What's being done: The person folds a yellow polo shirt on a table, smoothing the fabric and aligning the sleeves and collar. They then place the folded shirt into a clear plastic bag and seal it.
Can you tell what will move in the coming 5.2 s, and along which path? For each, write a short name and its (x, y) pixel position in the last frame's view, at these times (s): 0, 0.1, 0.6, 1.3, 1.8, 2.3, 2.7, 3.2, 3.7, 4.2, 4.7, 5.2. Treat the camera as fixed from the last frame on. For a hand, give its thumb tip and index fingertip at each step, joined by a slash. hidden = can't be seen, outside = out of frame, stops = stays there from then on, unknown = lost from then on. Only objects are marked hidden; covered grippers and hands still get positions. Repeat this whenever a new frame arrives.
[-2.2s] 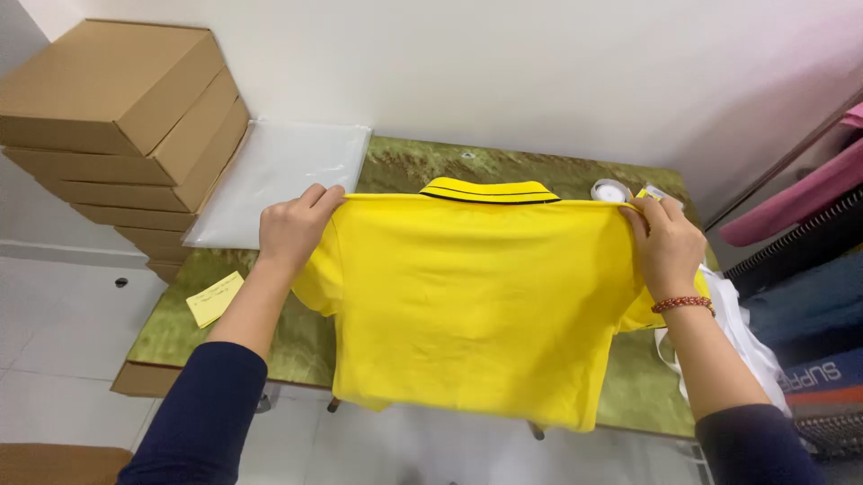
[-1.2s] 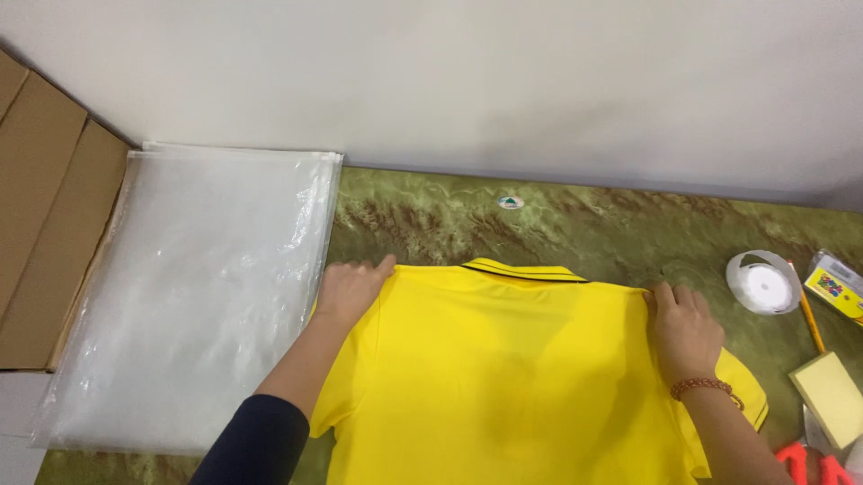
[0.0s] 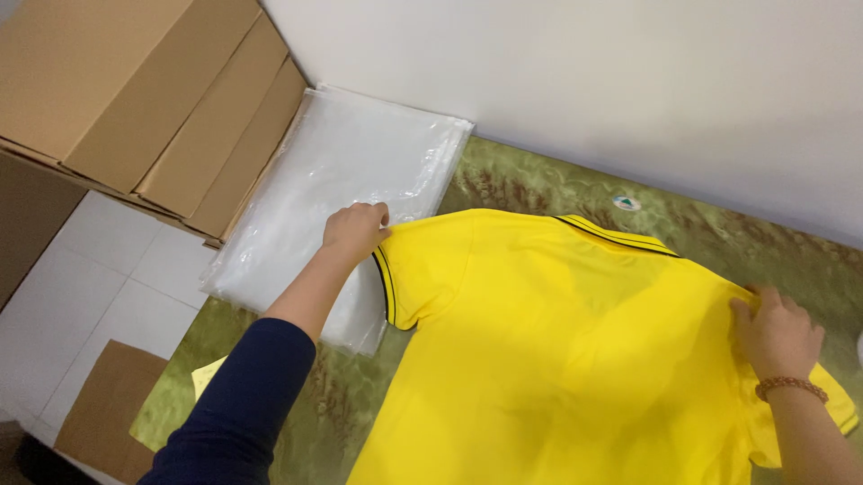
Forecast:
yellow polo shirt: (560, 424) (559, 423) (527, 432) (539, 437) (532, 435) (534, 434) (526, 432) (534, 434) (554, 432) (571, 399) (562, 423) (571, 435)
left hand: (386, 231)/(381, 225) (404, 235)/(406, 216) (548, 312)/(544, 274) (551, 316)/(545, 273) (550, 316)/(546, 273) (551, 316)/(546, 272) (550, 314)/(544, 272) (553, 315)/(547, 272) (560, 266)/(550, 253) (606, 206)/(592, 208) (566, 247)/(561, 250) (555, 249)/(560, 250)
right hand: (734, 302)/(751, 289) (743, 306)/(761, 288) (810, 403)/(834, 393) (837, 431)/(829, 426) (831, 461)/(859, 476) (830, 465)/(833, 482) (810, 456)/(827, 474) (845, 455)/outside (791, 331)/(802, 321) (646, 207)/(644, 241) (645, 255)/(655, 263) (672, 286)/(672, 292)

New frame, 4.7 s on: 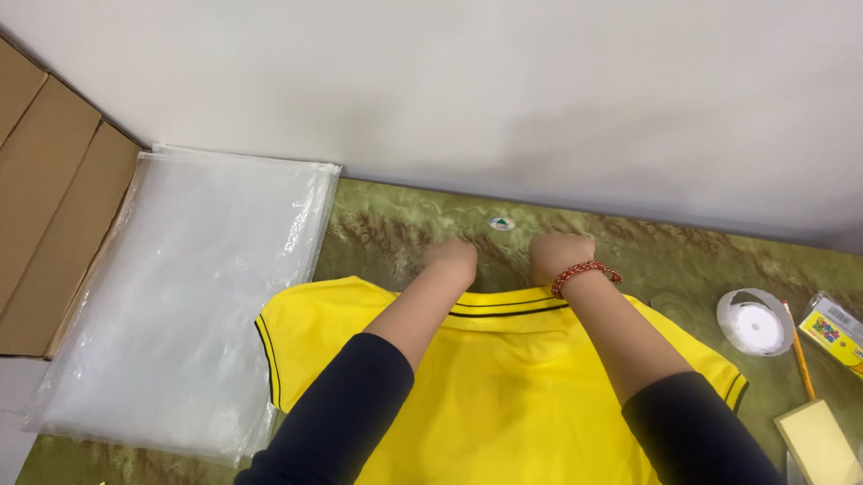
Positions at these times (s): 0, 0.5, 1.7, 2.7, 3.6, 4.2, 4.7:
left hand: (462, 273)/(459, 277) (451, 279)/(458, 277) (460, 277)/(463, 266) (448, 254)/(440, 233) (476, 335)/(457, 285) (496, 344)/(477, 301) (497, 339)/(487, 298)
right hand: (536, 266)/(547, 272) (561, 295)/(564, 298) (534, 281)/(548, 293) (555, 257)/(581, 239) (546, 314)/(568, 285) (500, 332)/(518, 302) (501, 326)/(519, 293)

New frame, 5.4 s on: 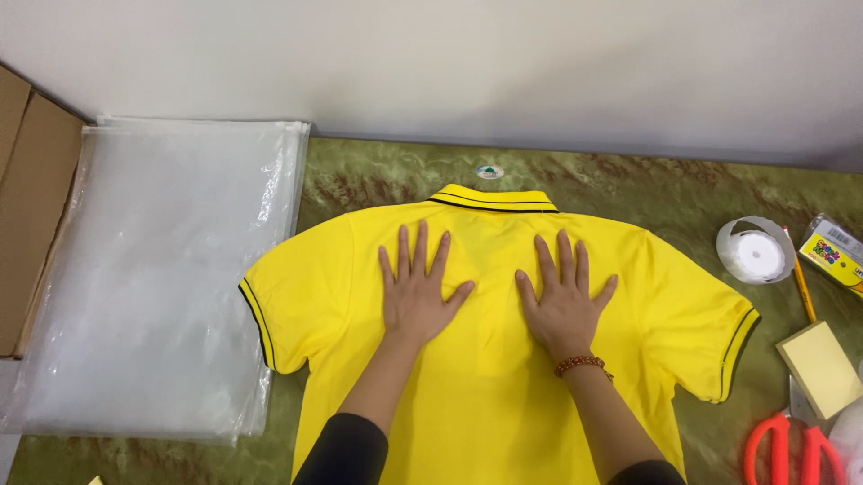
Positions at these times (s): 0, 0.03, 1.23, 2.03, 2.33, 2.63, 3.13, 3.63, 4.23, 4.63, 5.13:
yellow polo shirt: (485, 422) (485, 422) (485, 422) (485, 422) (485, 422) (485, 422) (485, 422) (485, 422) (485, 422) (496, 452) (500, 469)
left hand: (474, 284)/(447, 234) (474, 284)/(447, 232) (474, 224)/(450, 184) (435, 259)/(416, 216) (490, 394)/(483, 343) (492, 422)/(482, 369) outside/(500, 465) outside outside outside outside
right hand: (520, 271)/(540, 238) (520, 269)/(542, 236) (534, 228)/(552, 199) (534, 251)/(564, 217) (496, 383)/(509, 334) (547, 396)/(562, 350) outside/(539, 464) outside/(613, 454) outside outside outside

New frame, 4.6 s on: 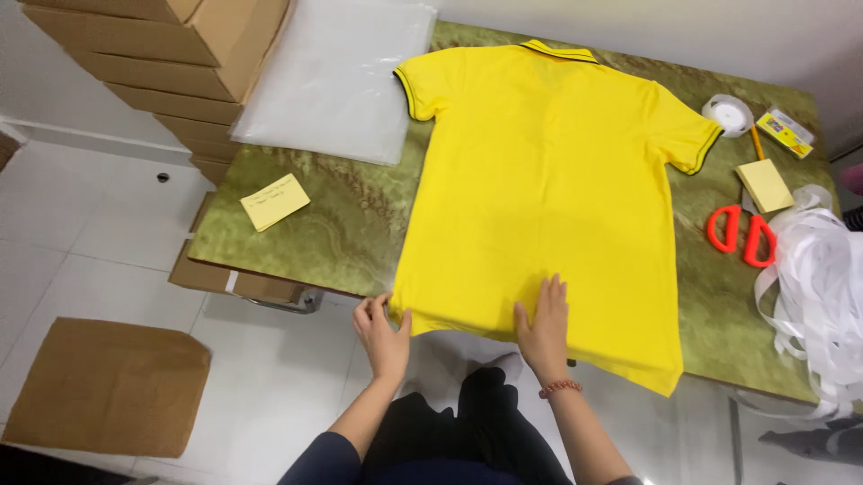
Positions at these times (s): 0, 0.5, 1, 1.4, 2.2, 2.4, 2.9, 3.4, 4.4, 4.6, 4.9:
left hand: (407, 312)/(388, 299) (396, 313)/(394, 314) (389, 318)/(394, 316) (381, 321)/(379, 308) (383, 318)/(372, 303) (378, 312)/(378, 299) (399, 320)/(404, 286) (388, 316)/(399, 285) (441, 312)/(428, 277) stops
right hand: (516, 306)/(544, 281) (432, 334)/(427, 295) (414, 331)/(406, 308) (428, 335)/(426, 331) (427, 285)/(416, 255) (415, 284)/(412, 252) (424, 284)/(420, 253) (402, 324)/(402, 285) (451, 315)/(448, 287) (475, 311)/(477, 277) (481, 308)/(476, 273)

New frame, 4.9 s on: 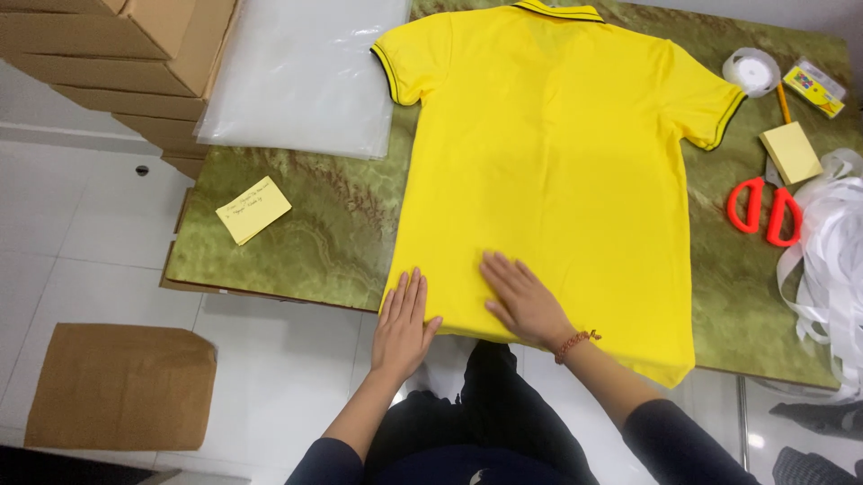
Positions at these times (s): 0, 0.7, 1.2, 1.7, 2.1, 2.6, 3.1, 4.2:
left hand: (442, 317)/(425, 278) (403, 290)/(373, 265) (395, 294)/(375, 270) (387, 296)/(375, 272) (380, 297)/(370, 271) (448, 287)/(432, 253) (447, 293)/(430, 257) (455, 232)/(435, 197)
right hand: (482, 306)/(475, 268) (441, 362)/(418, 339) (436, 236)/(434, 197) (446, 237)/(437, 205) (408, 352)/(385, 319) (590, 291)/(603, 263) (488, 295)/(496, 262) (473, 254)/(458, 223)

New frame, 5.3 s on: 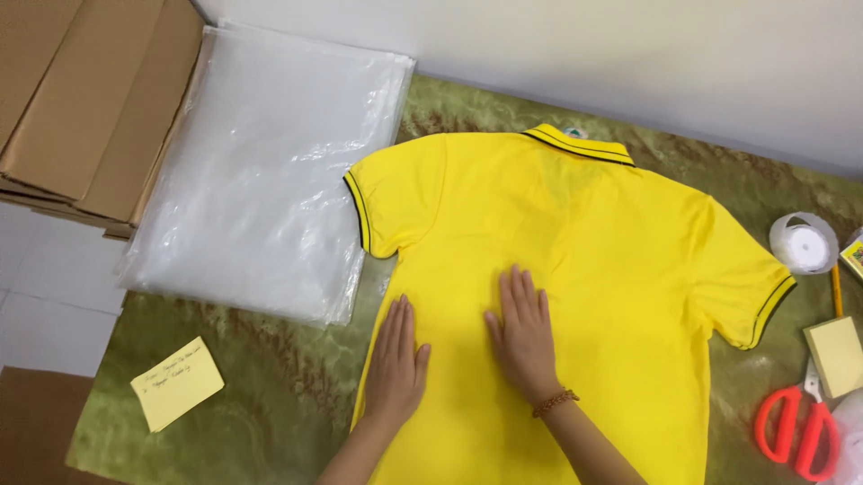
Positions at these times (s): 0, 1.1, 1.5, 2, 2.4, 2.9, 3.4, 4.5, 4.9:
left hand: (425, 344)/(409, 305) (438, 276)/(431, 245) (445, 281)/(431, 246) (483, 288)/(474, 249) (511, 280)/(503, 237) (508, 282)/(499, 239) (509, 281)/(500, 238) (518, 363)/(516, 316) (511, 456)/(514, 409)
right hand: (487, 314)/(502, 276) (448, 191)/(453, 161) (440, 202)/(451, 170) (536, 342)/(549, 300) (592, 224)/(603, 193) (622, 223)/(641, 200) (607, 189)/(628, 169) (647, 349)/(674, 328) (548, 391)/(567, 355)

